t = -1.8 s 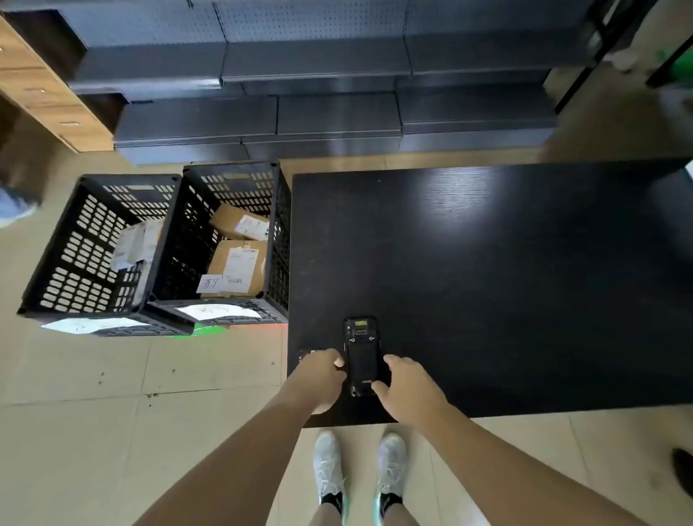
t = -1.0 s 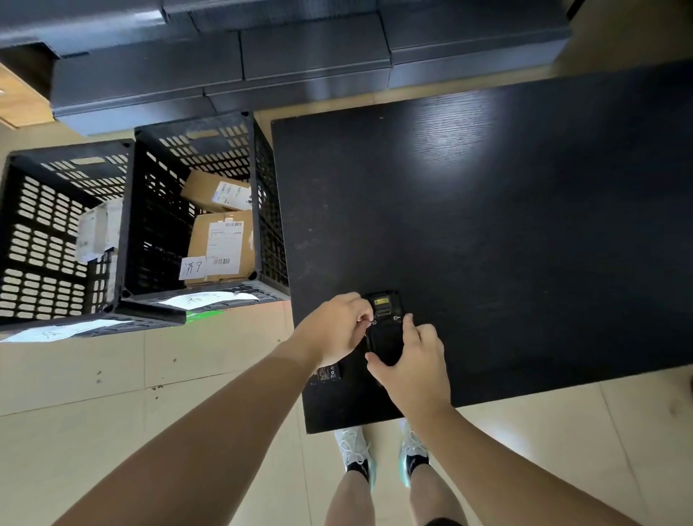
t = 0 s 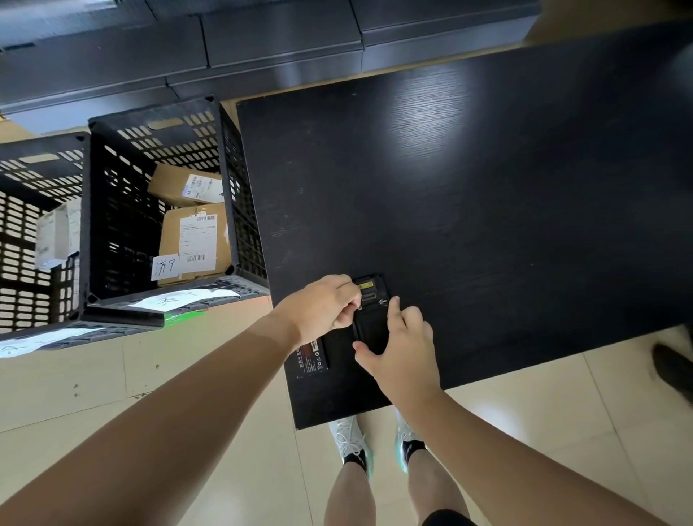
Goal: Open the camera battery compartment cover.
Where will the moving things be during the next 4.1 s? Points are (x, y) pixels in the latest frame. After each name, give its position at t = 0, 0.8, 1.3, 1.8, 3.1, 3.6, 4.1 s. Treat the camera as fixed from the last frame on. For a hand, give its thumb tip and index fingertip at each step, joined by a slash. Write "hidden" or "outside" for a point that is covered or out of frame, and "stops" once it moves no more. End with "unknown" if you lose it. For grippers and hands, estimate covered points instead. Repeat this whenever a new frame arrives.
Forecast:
left hand: (338, 305)/(349, 308) (340, 298)/(345, 304) (339, 301)/(346, 307) (388, 328)/(332, 282) (386, 334)/(337, 284) (386, 334)/(337, 284) (383, 336)/(335, 293)
right hand: (356, 338)/(400, 293) (356, 340)/(400, 295) (355, 339)/(397, 293) (399, 298)/(394, 294) (385, 293)/(373, 294) (381, 300)/(380, 301) (401, 327)/(384, 308)

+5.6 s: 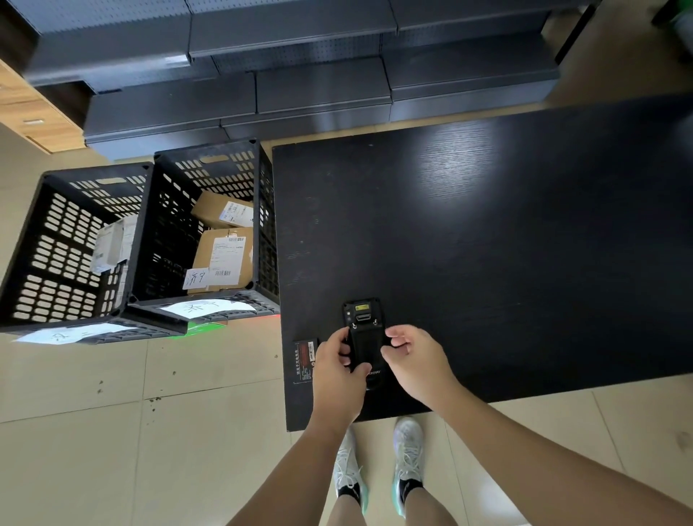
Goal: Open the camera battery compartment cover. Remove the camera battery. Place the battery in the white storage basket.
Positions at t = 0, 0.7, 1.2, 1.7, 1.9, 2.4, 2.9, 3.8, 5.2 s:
black battery compartment cover: (367, 350) (434, 337) (440, 346) stops
black battery with red and white label: hidden (369, 351) (369, 351) (369, 351) (369, 351) (369, 351) (368, 351) (369, 351) (380, 341)
left hand: (367, 368)/(354, 331) (426, 351)/(421, 325) (435, 355)/(427, 338) (433, 352)/(418, 328) (370, 361)/(364, 337) (363, 369)/(352, 341) (363, 374)/(348, 348) (359, 370)/(356, 350) (369, 356)/(368, 339)
right hand: (387, 347)/(385, 331) (438, 339)/(448, 321) (445, 349)/(456, 333) (446, 343)/(457, 327) (397, 362)/(401, 339) (383, 371)/(384, 344) (381, 367)/(387, 348) (391, 367)/(384, 350) (393, 356)/(400, 347)

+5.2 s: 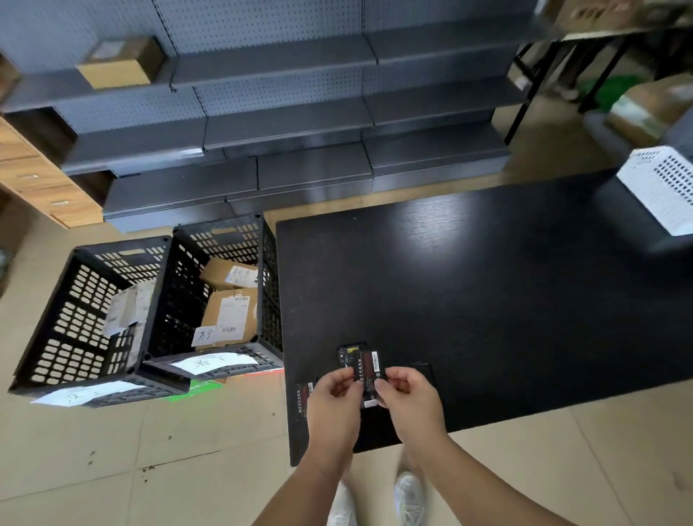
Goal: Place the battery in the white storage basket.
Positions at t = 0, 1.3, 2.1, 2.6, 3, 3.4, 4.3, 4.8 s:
black battery with red and white label: (366, 372) outside outside outside outside outside outside outside
left hand: (358, 384)/(357, 370) outside outside outside outside outside outside outside
right hand: (378, 384)/(382, 376) outside outside outside outside outside outside outside

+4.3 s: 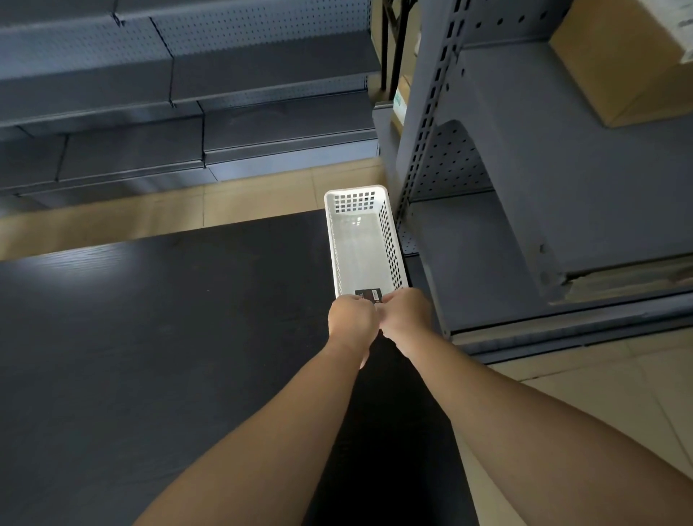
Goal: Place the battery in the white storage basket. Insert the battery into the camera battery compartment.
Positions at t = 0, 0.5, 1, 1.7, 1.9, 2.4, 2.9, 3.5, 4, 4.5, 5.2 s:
left hand: (358, 318)/(364, 313) (364, 312)/(374, 310) (330, 332)/(334, 311) outside outside unknown
right hand: (384, 316)/(382, 322) (381, 313)/(383, 310) (374, 320)/(374, 307) outside outside outside outside outside outside outside outside

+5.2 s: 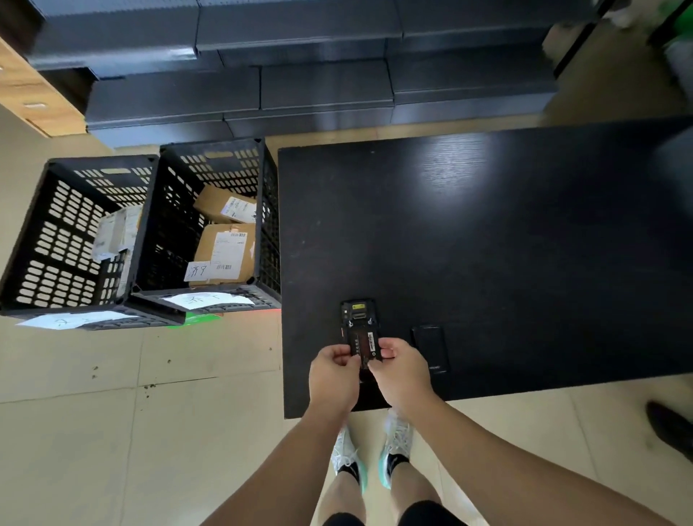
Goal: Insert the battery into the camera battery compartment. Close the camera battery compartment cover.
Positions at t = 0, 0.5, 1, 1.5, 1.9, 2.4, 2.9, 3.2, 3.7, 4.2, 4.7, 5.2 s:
black battery compartment cover: (431, 348) (431, 348) (431, 348) (431, 348) (431, 348) (431, 348) (429, 345) (430, 343) (395, 333) (362, 345) stops
left hand: (355, 358)/(354, 351) (355, 358)/(353, 352) (353, 353)/(351, 349) (356, 358)/(346, 351) (356, 359)/(346, 352) (393, 348)/(392, 336) (422, 355)/(412, 341) (421, 349)/(407, 338) (385, 338)/(380, 324) (350, 351)/(348, 337) stops
right hand: (372, 361)/(375, 342) (375, 363)/(374, 343) (376, 355)/(377, 342) (377, 359)/(384, 346) (376, 359)/(383, 348) (435, 344)/(438, 333) (444, 352)/(447, 341) (445, 348)/(448, 340) (407, 337)/(412, 327) (374, 348)/(379, 337) stops

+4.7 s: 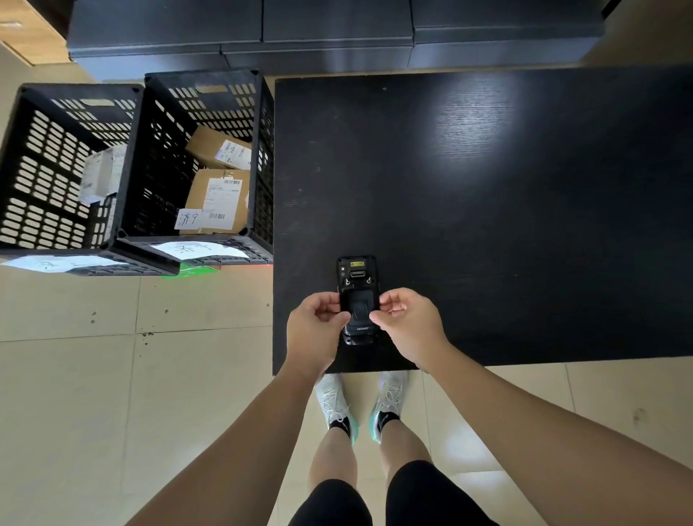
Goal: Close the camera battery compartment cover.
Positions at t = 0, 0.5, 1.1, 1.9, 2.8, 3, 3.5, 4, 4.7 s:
left hand: (346, 318)/(344, 300) (346, 314)/(343, 297) (346, 305)/(346, 295) (344, 302)/(341, 289) (341, 277)/(342, 279) (345, 278)/(344, 279) (343, 276)/(343, 275) (335, 283)/(338, 287) (365, 298)/(342, 256)
right hand: (372, 315)/(378, 305) (374, 313)/(379, 303) (373, 304)/(379, 292) (369, 300)/(375, 290) (357, 308)/(369, 292) (357, 307)/(368, 291) (357, 307)/(367, 292) (358, 307)/(367, 293) (381, 272)/(379, 272)

